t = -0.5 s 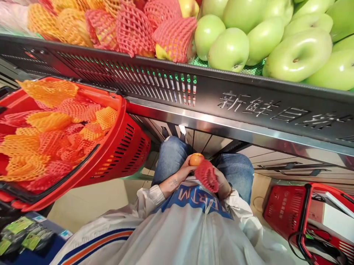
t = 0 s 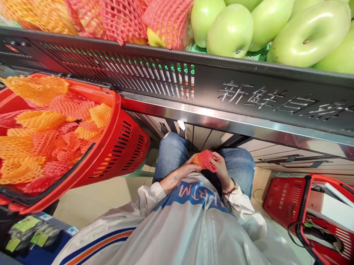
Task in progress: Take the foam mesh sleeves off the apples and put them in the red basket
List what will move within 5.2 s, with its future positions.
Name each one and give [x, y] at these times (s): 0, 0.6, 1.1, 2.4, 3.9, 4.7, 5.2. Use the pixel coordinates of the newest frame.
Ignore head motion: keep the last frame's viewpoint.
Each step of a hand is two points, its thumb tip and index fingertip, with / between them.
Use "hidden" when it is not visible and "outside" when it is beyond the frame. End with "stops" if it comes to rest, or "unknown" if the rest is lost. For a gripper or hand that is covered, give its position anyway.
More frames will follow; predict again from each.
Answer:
red-orange apple: [197, 160] [198, 160] [201, 164] [204, 158] [203, 159] [201, 158] [196, 153]
red foam mesh sleeve: [206, 160] [201, 160] [203, 164] [204, 158] [204, 157] [202, 158] [197, 153]
left hand: [201, 166]/[202, 155] [194, 156]/[199, 155] [200, 164]/[202, 156] [199, 151]/[195, 152] [204, 160]/[204, 150] [202, 156]/[200, 148] [192, 149]/[194, 147]
right hand: [208, 157]/[209, 156] [209, 153]/[203, 152] [203, 163]/[200, 159] [208, 156]/[203, 151] [213, 152]/[209, 153] [212, 152]/[208, 153] [206, 157]/[206, 149]

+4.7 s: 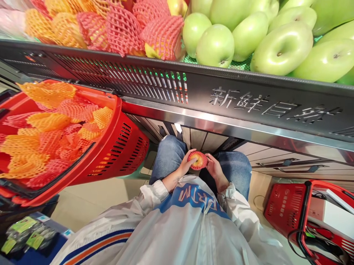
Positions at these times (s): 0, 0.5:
left hand: [197, 158]/[196, 150] [188, 151]/[191, 150]
right hand: [208, 155]/[205, 156] [201, 160]/[202, 152]

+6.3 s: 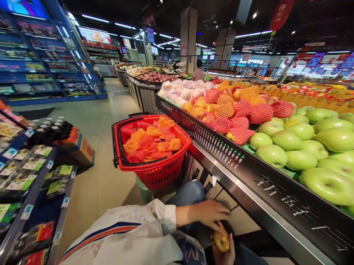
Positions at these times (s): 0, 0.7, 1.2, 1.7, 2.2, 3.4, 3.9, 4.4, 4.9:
yellow apple: [221, 241] [227, 239] [226, 239] [221, 235] [213, 240] [215, 221] [215, 226] [216, 223] [219, 222]
orange foam mesh sleeve: [165, 123] [165, 123] [187, 155] [216, 200] [220, 221] [220, 230] [223, 223] stops
left hand: [224, 233]/[228, 221] [179, 131]/[171, 117] unknown
right hand: [230, 233]/[221, 227] [236, 236]/[225, 228] [235, 235]/[224, 227] [225, 232]/[226, 227] [211, 239]/[214, 227] [218, 235]/[219, 238] [220, 237]/[221, 229] [221, 232]/[225, 229] [230, 233]/[219, 232]

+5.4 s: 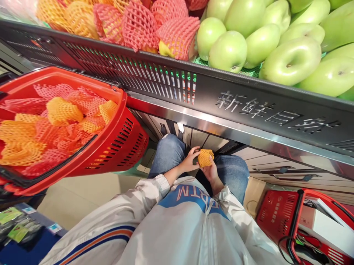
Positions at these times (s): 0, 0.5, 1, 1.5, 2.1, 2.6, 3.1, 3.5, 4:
yellow apple: [205, 158] [203, 156] [205, 157] [202, 158] [199, 157] [199, 156] [198, 156] [201, 158] [202, 159]
orange foam mesh sleeve: [206, 158] [203, 156] [204, 157] [202, 158] [200, 157] [201, 156] [198, 156] [199, 158] [201, 159]
left hand: [200, 165]/[204, 155] [200, 156]/[197, 155] [198, 157]/[197, 154] [202, 156]/[201, 155] [203, 159]/[199, 155] [201, 155]/[200, 152] [202, 155]/[199, 154] [195, 147]/[197, 154] [198, 154]/[195, 156]
right hand: [209, 156]/[203, 155] [208, 157]/[205, 154] [207, 157]/[206, 154] [198, 162]/[203, 153] [206, 156]/[201, 154] [210, 157]/[208, 155] [202, 163]/[205, 153] [196, 164]/[204, 153] [196, 165]/[205, 154]

